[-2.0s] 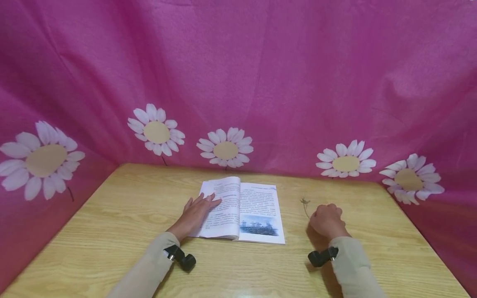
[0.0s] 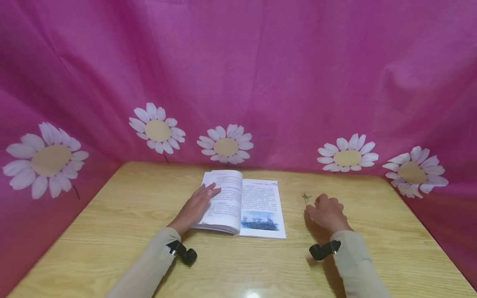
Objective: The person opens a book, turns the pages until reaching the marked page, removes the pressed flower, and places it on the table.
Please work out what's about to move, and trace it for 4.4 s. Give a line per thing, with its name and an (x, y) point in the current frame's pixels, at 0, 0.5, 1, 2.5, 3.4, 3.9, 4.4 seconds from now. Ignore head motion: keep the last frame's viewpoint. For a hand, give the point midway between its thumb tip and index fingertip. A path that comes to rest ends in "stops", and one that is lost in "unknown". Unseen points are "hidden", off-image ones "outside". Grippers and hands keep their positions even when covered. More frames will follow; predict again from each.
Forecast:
red-covered paperback book: (241, 206) (244, 204) (246, 204) (257, 206) stops
left hand: (220, 188) (222, 180) (222, 171) (250, 179) unknown
right hand: (313, 203) (314, 202) (315, 202) (315, 201) (276, 202) (269, 210) unknown

